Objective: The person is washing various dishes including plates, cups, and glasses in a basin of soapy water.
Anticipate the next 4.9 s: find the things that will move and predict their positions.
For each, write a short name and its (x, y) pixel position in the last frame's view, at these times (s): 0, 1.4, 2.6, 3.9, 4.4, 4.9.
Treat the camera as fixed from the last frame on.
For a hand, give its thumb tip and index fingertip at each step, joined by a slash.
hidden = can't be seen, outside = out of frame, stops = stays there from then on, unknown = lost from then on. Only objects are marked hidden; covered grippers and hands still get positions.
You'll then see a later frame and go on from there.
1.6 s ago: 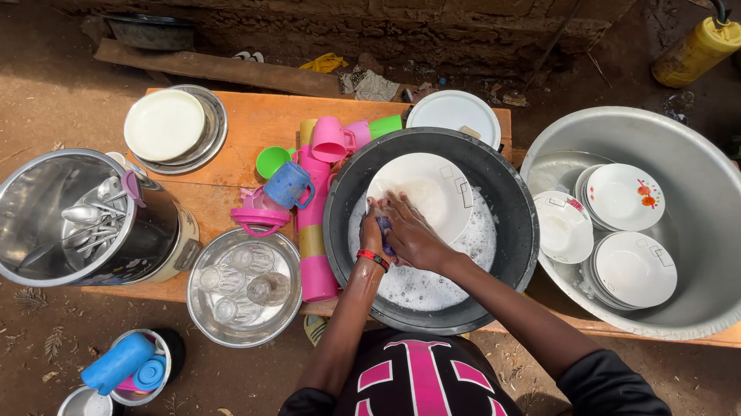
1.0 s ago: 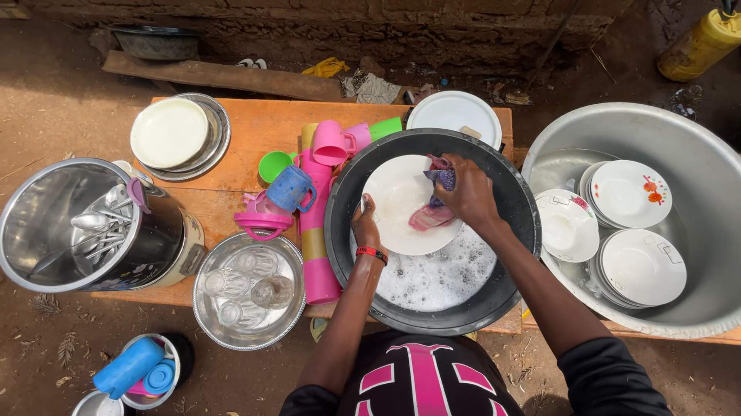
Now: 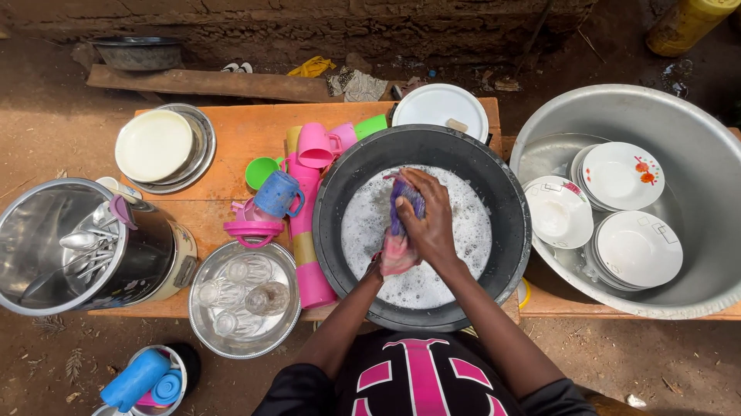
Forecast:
white ceramic bowl: (394, 231) (400, 245) (392, 224) (413, 203) (425, 176) (574, 129)
pink and purple dishcloth: (401, 225) (388, 192) (424, 249) hidden (424, 254) (424, 254)
left hand: (413, 241)/(413, 214) (397, 229)/(402, 216) (385, 196)/(391, 214) (357, 184)/(375, 196) (381, 190)/(391, 190) (423, 230)/(402, 201)
right hand: (396, 200)/(404, 171) (379, 176)/(382, 164) (424, 210)/(423, 207) (439, 203)/(436, 200) (454, 174)/(456, 152) (599, 156)/(615, 147)

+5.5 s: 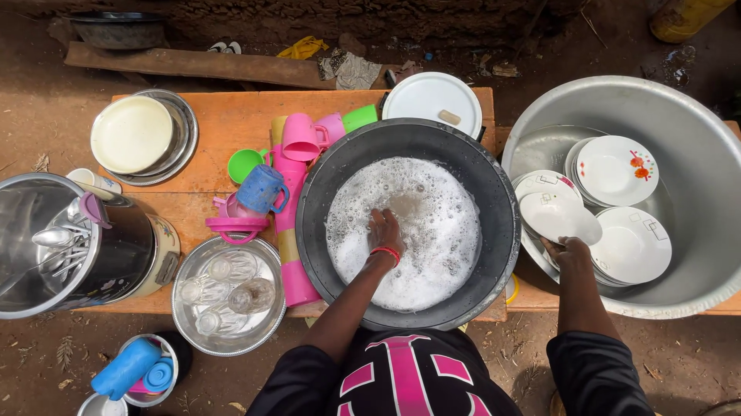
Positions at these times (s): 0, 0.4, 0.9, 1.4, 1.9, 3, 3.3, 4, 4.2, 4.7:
white ceramic bowl: hidden hidden (420, 214) (422, 217) (417, 230) (411, 227) (401, 210) (400, 195) (396, 199) (394, 200)
pink and purple dishcloth: (412, 260) (412, 260) (412, 260) (402, 259) (435, 229) (399, 231) (405, 240) (352, 258) (351, 226) (354, 229)
left hand: (395, 241)/(386, 213) (390, 239)/(374, 210) (410, 217)/(408, 215) (402, 204)/(400, 214) (400, 199)/(402, 206) (383, 196)/(388, 200) (366, 188)/(371, 184) (348, 193)/(365, 188) (347, 193)/(377, 185) (345, 197)/(368, 189)
right hand: (562, 238)/(561, 229) (565, 218)/(557, 234) (399, 289)/(416, 232) (404, 247)/(406, 224) (424, 223)/(439, 197) (409, 221)/(419, 200) (414, 233)/(426, 212) (382, 217)/(378, 190) (383, 194)/(399, 142) (375, 223)/(389, 206)

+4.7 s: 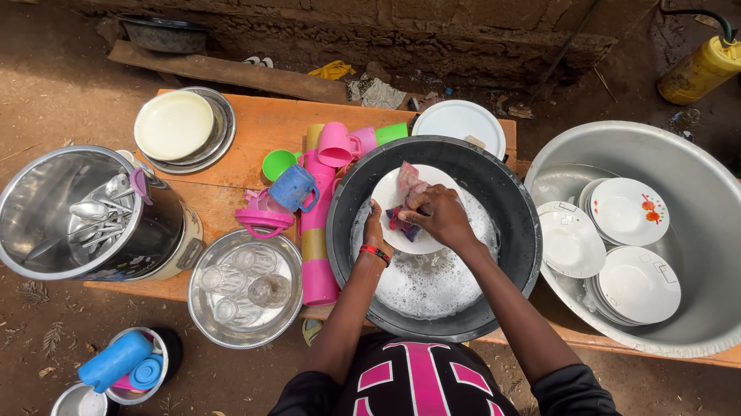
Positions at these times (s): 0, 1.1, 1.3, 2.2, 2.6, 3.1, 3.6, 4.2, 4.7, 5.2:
white ceramic bowl: (416, 208) (411, 208) (416, 206) (422, 209) (421, 211) (433, 218) (422, 210) (428, 195) (416, 194) (415, 217)
pink and purple dishcloth: (408, 202) (425, 194) (416, 210) (413, 189) (423, 212) (402, 198) (444, 186) (477, 214) (441, 234) (400, 234)
left hand: (370, 198)/(391, 196) (367, 199)/(378, 195) (367, 199)/(372, 195) (374, 202)/(383, 197) (373, 200)/(388, 199) (376, 206)/(402, 207) (379, 199)/(384, 196) (388, 181)/(387, 178) (417, 173)/(406, 186) (403, 230)/(419, 215)
right hand: (402, 221)/(415, 208) (409, 220)/(411, 187) (403, 238)/(407, 204) (399, 211)/(403, 177) (410, 232)/(421, 199) (393, 223)/(398, 192) (432, 188)/(448, 161) (468, 207)/(491, 193) (428, 234)/(451, 211) (388, 238)/(403, 205)

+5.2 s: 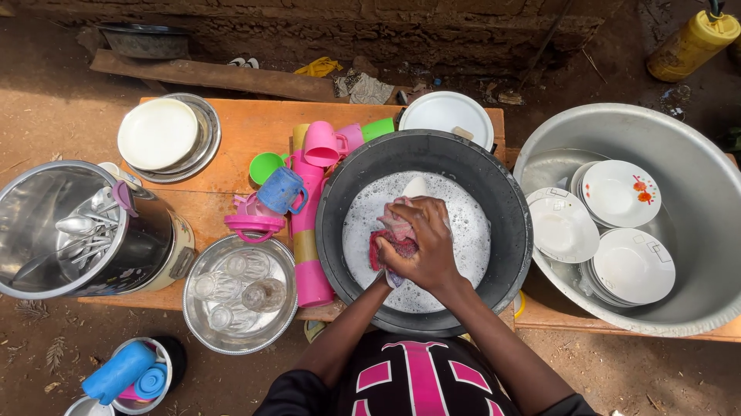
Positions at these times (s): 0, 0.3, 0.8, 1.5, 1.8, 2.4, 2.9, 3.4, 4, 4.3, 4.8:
white ceramic bowl: (410, 214) (411, 249) (395, 212) (418, 256) (419, 247) (393, 224) (392, 229) (400, 230) (389, 216) (394, 246) (410, 250)
pink and purple dishcloth: (394, 238) (420, 181) (435, 220) (394, 187) (430, 175) (444, 215) (405, 219) (420, 184) (405, 235) (386, 200) (434, 164)
left hand: (398, 228)/(414, 212) (415, 234)/(425, 219) (416, 206)/(433, 198) (413, 228)/(444, 224) (416, 225)/(455, 237) (418, 218)/(442, 211) (388, 215)/(414, 192) (411, 220)/(423, 206) (406, 222)/(423, 212) (399, 233)/(422, 223) (397, 224)/(420, 225)
right hand: (382, 242)/(394, 209) (409, 173)/(416, 158) (434, 216)/(445, 200) (389, 180)/(396, 159) (423, 164)/(423, 167) (441, 209)/(446, 199) (391, 226)/(402, 199) (412, 180)/(412, 181) (391, 250)/(410, 219) (369, 213)/(380, 181) (417, 167)/(420, 173)

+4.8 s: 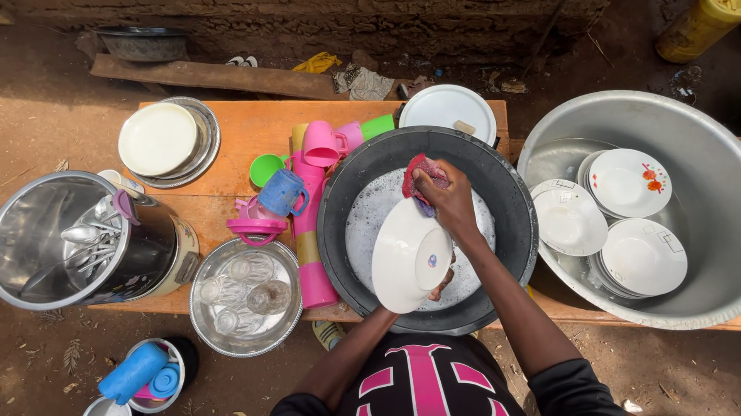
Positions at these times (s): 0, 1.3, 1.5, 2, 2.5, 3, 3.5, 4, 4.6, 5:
white ceramic bowl: (412, 254) (419, 222) (418, 225) (415, 222) (413, 216) (415, 204) (440, 160) (454, 187) (605, 211) (563, 233)
pink and purple dishcloth: (424, 181) (429, 258) stops
left hand: (398, 228)/(422, 228) (395, 209)/(378, 208) (393, 211)/(379, 209) (385, 237)/(381, 236) (379, 221)/(377, 222) (356, 195)/(364, 190) (378, 184)/(398, 189) (398, 169)/(429, 173) (414, 266)/(396, 236) (425, 297)/(420, 257)
right hand: (414, 173)/(417, 178) (437, 204)/(442, 207) (429, 211)/(445, 215) (447, 227)/(455, 214) (442, 213)/(449, 218) (447, 199)/(446, 204) (476, 157)/(476, 172) (482, 187)/(484, 171) (607, 235)/(626, 233) (567, 254)/(563, 251)

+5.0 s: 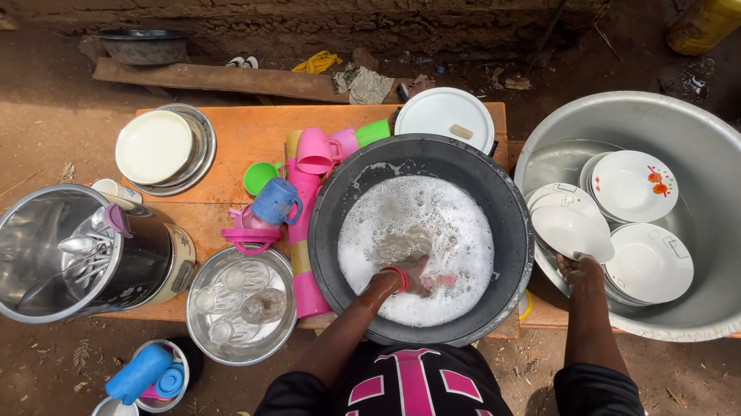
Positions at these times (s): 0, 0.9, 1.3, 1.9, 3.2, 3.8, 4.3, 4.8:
pink and purple dishcloth: (437, 281) (439, 255) hidden hidden (434, 276) stops
brownish drinking glass: (263, 306) (263, 306) (263, 306) (262, 284) (406, 218) (401, 223) hidden hidden
left hand: (427, 297)/(423, 255) (447, 259)/(441, 231) (345, 257)/(331, 236) (270, 300)/(264, 277) (400, 200)/(394, 203) (392, 215)/(379, 206) (255, 273)/(226, 253) (257, 277)/(227, 258)
right hand: (575, 251)/(571, 248) (468, 225)/(479, 221) (424, 248)/(433, 240) (404, 249)/(419, 232) (419, 212)/(412, 213) (421, 234)/(423, 237) (429, 243)/(429, 245) (426, 221)/(427, 231)

